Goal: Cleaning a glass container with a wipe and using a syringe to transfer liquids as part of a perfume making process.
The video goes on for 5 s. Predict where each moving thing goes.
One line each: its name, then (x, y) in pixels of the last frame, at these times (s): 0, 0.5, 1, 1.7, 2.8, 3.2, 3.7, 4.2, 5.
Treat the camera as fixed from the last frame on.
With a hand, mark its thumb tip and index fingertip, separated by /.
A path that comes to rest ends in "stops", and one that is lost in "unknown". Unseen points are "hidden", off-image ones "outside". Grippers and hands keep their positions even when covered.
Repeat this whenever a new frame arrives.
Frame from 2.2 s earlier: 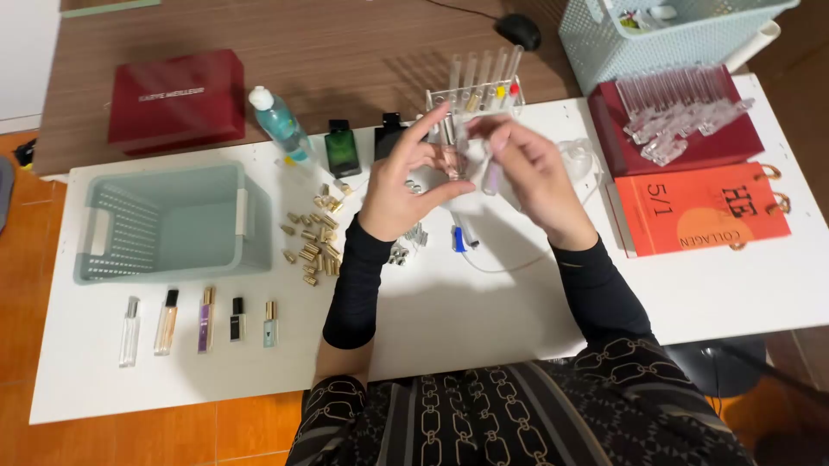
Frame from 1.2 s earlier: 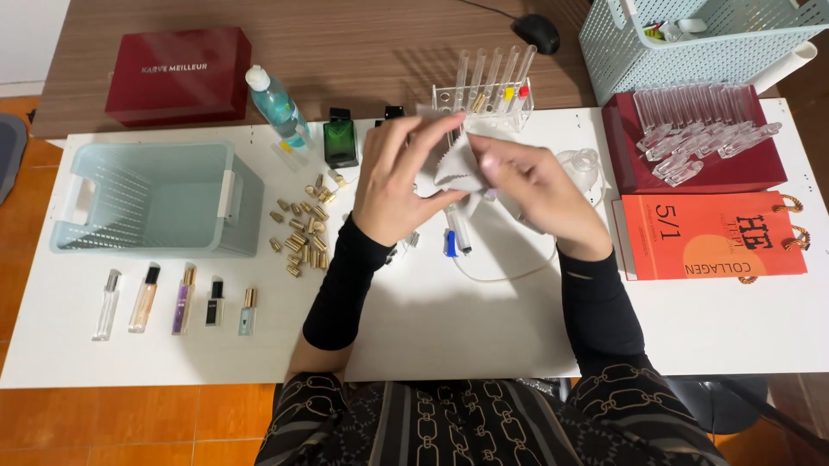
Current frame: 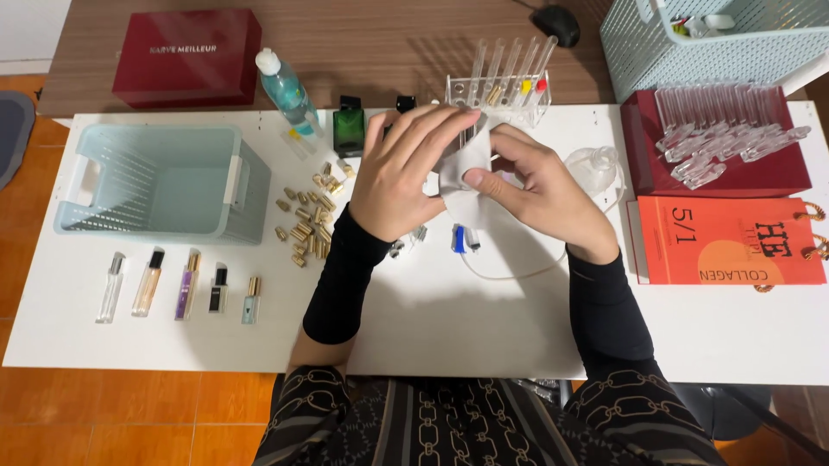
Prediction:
clear glass perfume vial with silver cap: (465, 150) (482, 161) (475, 159) (477, 157) (475, 149) (473, 145) (471, 141) (468, 160) (470, 168)
white cleaning cloth: (466, 168) (468, 191) (468, 192) (473, 190) (478, 183) (479, 166) (472, 151) (464, 172) (468, 187)
left hand: (440, 181)/(469, 116) (434, 170)/(481, 119) (435, 171)/(484, 117) (462, 177)/(481, 114) (486, 186)/(473, 110) (486, 188)/(466, 109) (485, 181)/(456, 102) (479, 194)/(469, 123) (477, 186)/(475, 128)
right hand: (468, 176)/(465, 155) (477, 164)/(480, 161) (474, 173)/(487, 174) (486, 160)/(472, 151) (489, 166)/(475, 155) (494, 151)/(498, 155) (505, 141)/(485, 146) (469, 181)/(464, 173) (472, 180)/(477, 135)

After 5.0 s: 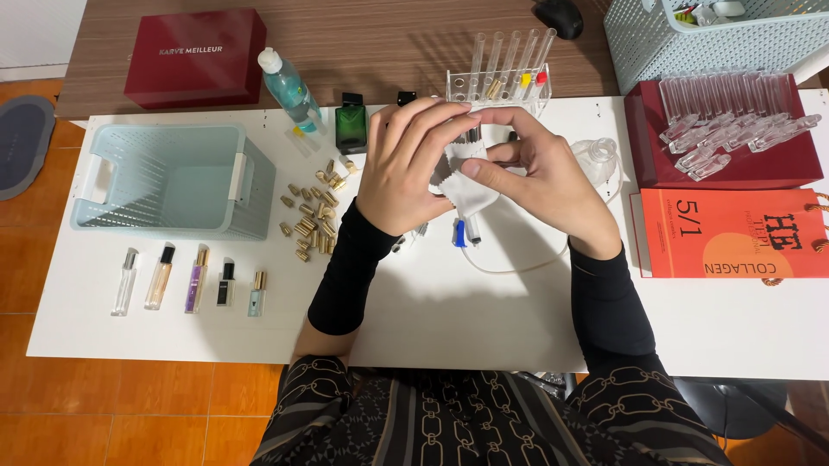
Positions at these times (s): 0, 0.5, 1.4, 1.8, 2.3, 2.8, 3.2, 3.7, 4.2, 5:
clear glass perfume vial with silver cap: (468, 158) (463, 153) (456, 137) (458, 137) (462, 142) (466, 147) (468, 144) (463, 132) (462, 133) hidden
white cleaning cloth: (466, 177) (460, 173) (499, 163) (536, 184) (485, 168) (481, 138) (483, 144) (493, 152) (469, 159) (466, 170)
left hand: (476, 176)/(471, 117) (457, 171)/(465, 115) (468, 175)/(450, 95) (479, 173)/(444, 89) (484, 192)/(477, 114) (477, 180)/(459, 106) (482, 178)/(456, 104) (479, 165)/(446, 92) (466, 161)/(455, 93) (481, 185)/(470, 111)
right hand: (469, 171)/(475, 125) (464, 167)/(468, 168) (508, 134)/(503, 133) (543, 138)/(535, 142) (489, 171)/(472, 130) (477, 150)/(518, 117) (488, 148)/(490, 136) (498, 133)/(490, 147) (477, 151)/(481, 156) (468, 165)/(486, 177)

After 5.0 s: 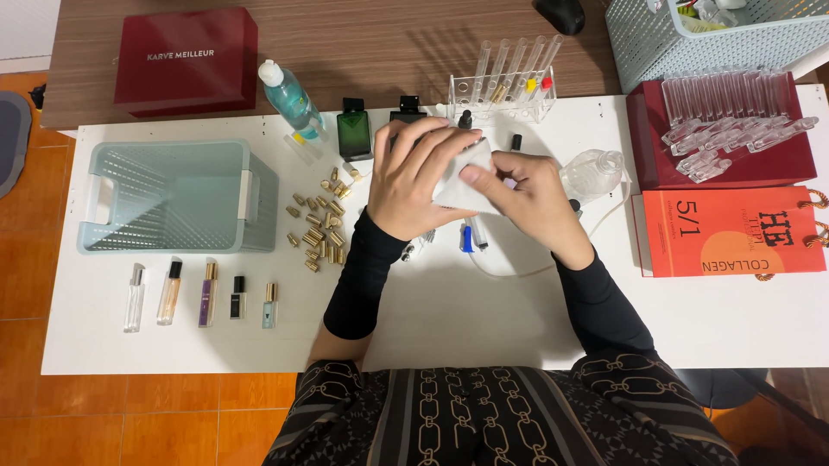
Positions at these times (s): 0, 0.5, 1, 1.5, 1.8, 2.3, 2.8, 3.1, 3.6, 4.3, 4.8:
clear glass perfume vial with silver cap: hidden hidden (480, 176) (477, 174) (478, 178) (478, 177) (483, 181) (478, 183) (476, 176) (489, 197) (482, 187)
white cleaning cloth: (466, 183) (465, 175) (476, 192) (484, 198) (474, 199) (483, 207) (486, 207) (481, 203) (480, 192) (474, 203) (467, 201)
left hand: (482, 200)/(472, 134) (482, 209)/(466, 140) (490, 209)/(476, 140) (482, 210)/(475, 140) (479, 193)/(478, 139) (492, 212)/(475, 140) (485, 215)/(479, 146) (494, 203)/(477, 146) (470, 193)/(473, 137) (505, 238)/(484, 163) (507, 216)/(481, 153)
right hand: (469, 179)/(486, 189) (468, 179)/(490, 119) (476, 186)/(482, 186) (486, 184)/(487, 187) (470, 188)/(477, 185) (479, 193)/(491, 197) (485, 189)/(490, 192) (475, 199)/(480, 187) (473, 197)/(469, 176) (484, 187)/(475, 191) (495, 165)/(474, 175)

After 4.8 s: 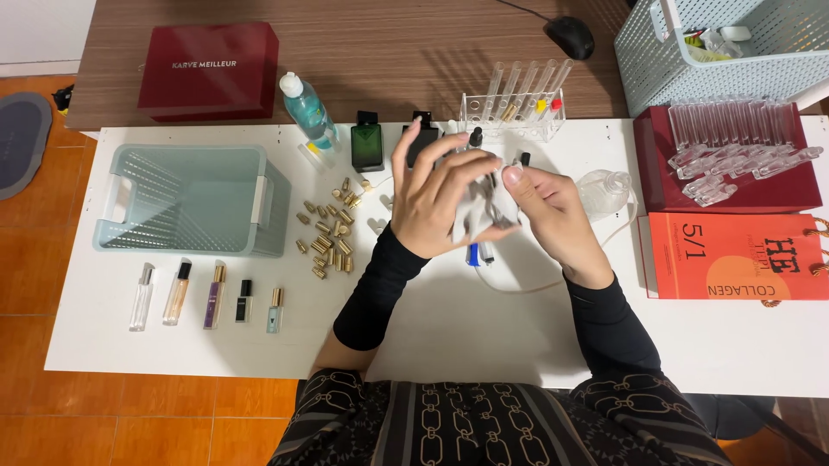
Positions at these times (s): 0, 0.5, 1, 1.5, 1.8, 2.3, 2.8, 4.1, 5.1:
white cleaning cloth: (479, 210) (483, 212) (484, 213) (492, 202) (495, 209) (495, 218) (492, 211) (498, 192) (495, 204)
left hand: (518, 225)/(496, 163) (477, 191)/(471, 163) (480, 190)/(486, 156) (488, 231)/(501, 154) (500, 234)/(508, 165) (500, 240)/(507, 174) (488, 235)/(510, 175) (515, 228)/(501, 154) (516, 238)/(503, 163)
right hand: (508, 176)/(486, 185) (481, 210)/(481, 197) (483, 218)/(477, 199) (491, 195)/(495, 203) (499, 191)/(491, 187) (495, 199)/(489, 193) (499, 200)/(482, 188) (512, 180)/(506, 191) (510, 183)/(493, 187)

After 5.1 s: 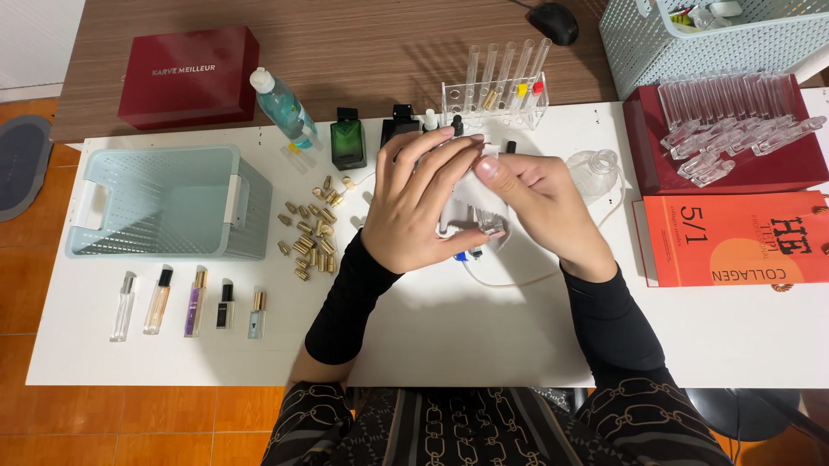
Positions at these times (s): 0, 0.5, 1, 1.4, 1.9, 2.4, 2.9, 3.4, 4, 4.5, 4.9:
clear glass perfume vial with silver cap: (487, 193) (482, 191) (476, 188) (476, 185) (478, 186) (463, 171) (448, 156) (452, 174) (448, 162) (455, 169) (457, 168)
white cleaning cloth: (473, 197) (470, 192) (479, 182) (469, 188) (469, 189) (470, 188) (462, 171) (456, 187) (461, 163) (466, 171) (475, 179)
left hand: (495, 232)/(474, 150) (496, 228)/(474, 148) (488, 232)/(468, 144) (489, 224)/(466, 151) (488, 224)/(474, 151) (482, 225)/(473, 150) (453, 186)/(429, 120) (465, 217)/(444, 142) (470, 188)/(443, 117) (470, 193)/(448, 133) (479, 213)/(470, 149)
right hand: (486, 173)/(471, 180) (486, 175)/(468, 176) (493, 170)/(490, 195) (487, 174)/(474, 185) (482, 170)/(466, 182) (475, 179)/(462, 177) (462, 183)/(458, 187) (453, 190)/(445, 183) (454, 173)/(446, 159) (466, 181)/(458, 169) (476, 180)/(465, 172)

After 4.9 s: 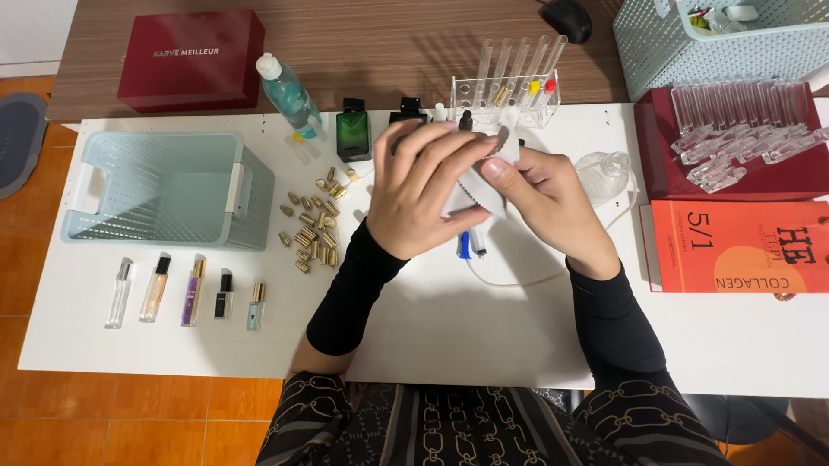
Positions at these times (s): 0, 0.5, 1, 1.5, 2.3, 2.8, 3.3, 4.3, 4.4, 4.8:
clear glass perfume vial with silver cap: (469, 163) (471, 162) (470, 175) (469, 178) (470, 158) (477, 163) (475, 162) (472, 161) (475, 166) (485, 186)
white cleaning cloth: (486, 175) (489, 157) (489, 167) (480, 177) (481, 165) (483, 165) (490, 160) (473, 169) (481, 178) (486, 175)
left hand: (489, 210)/(485, 143) (486, 193)/(463, 129) (469, 188)/(466, 139) (487, 202)/(457, 136) (492, 187)/(462, 123) (494, 201)/(466, 126) (496, 208)/(486, 134) (484, 197)/(470, 123) (486, 208)/(477, 134) (498, 218)/(487, 143)
right hand: (487, 176)/(475, 167) (478, 179)/(470, 155) (477, 198)/(470, 157) (480, 198)/(464, 181) (475, 186)/(464, 160) (476, 181)/(468, 158) (483, 177)/(471, 164) (478, 168)/(462, 158) (479, 170)/(465, 158) (477, 176)/(467, 163)

